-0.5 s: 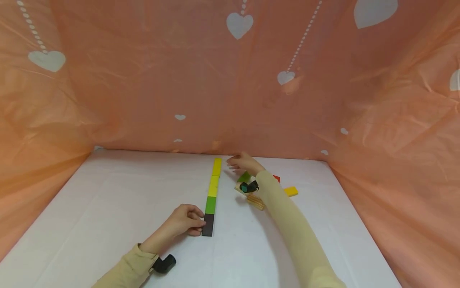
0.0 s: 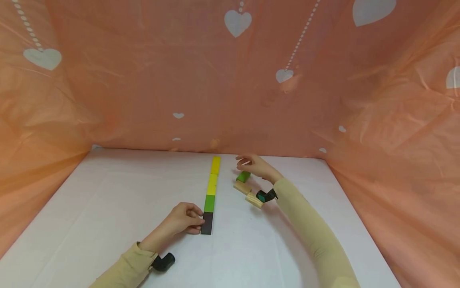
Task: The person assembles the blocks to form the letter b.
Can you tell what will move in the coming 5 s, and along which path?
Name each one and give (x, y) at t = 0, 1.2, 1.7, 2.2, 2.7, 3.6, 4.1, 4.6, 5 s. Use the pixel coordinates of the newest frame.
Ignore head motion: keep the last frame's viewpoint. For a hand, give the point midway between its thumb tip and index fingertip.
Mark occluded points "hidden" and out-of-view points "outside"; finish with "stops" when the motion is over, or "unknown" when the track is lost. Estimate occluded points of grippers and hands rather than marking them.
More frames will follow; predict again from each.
plain wooden block: (242, 187) (242, 187) (243, 187) (234, 189) (227, 192) stops
right hand: (233, 164) (243, 189) (240, 189) (232, 190) (226, 193) (223, 192) (223, 192) (223, 191) (227, 187)

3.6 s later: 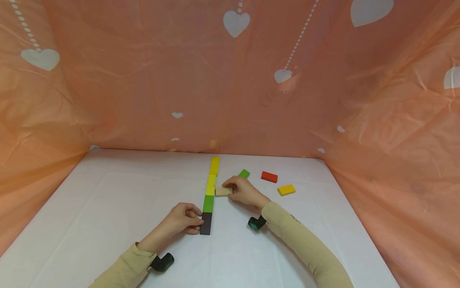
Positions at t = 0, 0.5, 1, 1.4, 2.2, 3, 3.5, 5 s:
striped wood-grain block: (256, 202) (256, 202) (256, 202) (256, 202) (256, 202) (258, 199) (258, 200) (247, 190)
right hand: (222, 192) (222, 192) (222, 191) (225, 187) (254, 190) (252, 198) (254, 199) (242, 190)

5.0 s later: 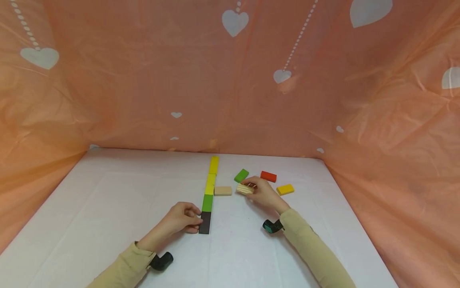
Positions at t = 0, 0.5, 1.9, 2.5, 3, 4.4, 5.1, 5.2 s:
right hand: (241, 190) (238, 192) (236, 192) (236, 192) (237, 193) (238, 174) stops

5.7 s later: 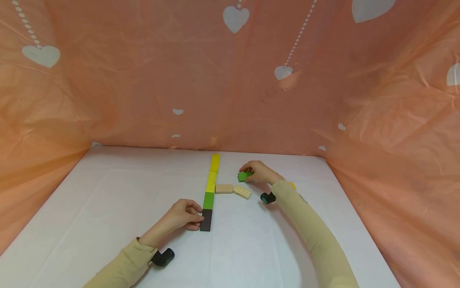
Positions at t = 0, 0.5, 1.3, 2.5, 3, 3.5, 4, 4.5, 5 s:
green rectangular block: (244, 175) (244, 177) (251, 176) (252, 204) (249, 206) stops
right hand: (239, 177) (240, 177) (248, 173) (250, 199) (248, 202) (247, 203) (247, 207) stops

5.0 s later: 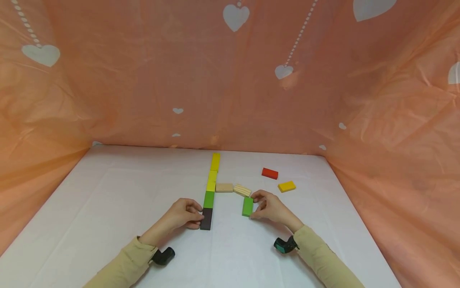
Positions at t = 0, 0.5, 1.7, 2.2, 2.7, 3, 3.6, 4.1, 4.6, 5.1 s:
golden yellow block: (287, 186) (287, 186) (287, 186) (287, 186) (286, 186) (286, 187) (287, 189) (285, 190) (276, 187) (254, 196)
right hand: (248, 208) (248, 207) (270, 189) (284, 186) (284, 186) (284, 188) (283, 191) (281, 192) (272, 188) (252, 197)

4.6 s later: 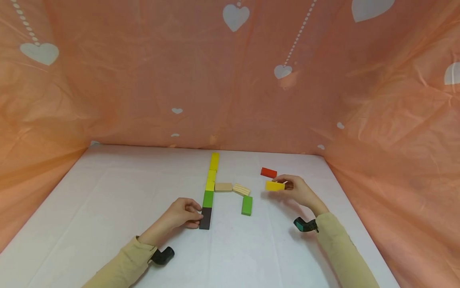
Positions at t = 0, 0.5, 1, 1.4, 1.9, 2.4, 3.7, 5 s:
golden yellow block: (275, 186) (253, 196) (233, 212) (226, 218) (221, 224) stops
right hand: (271, 188) (251, 196) (230, 213) (221, 220) (217, 226) (218, 226) (220, 221) (266, 171)

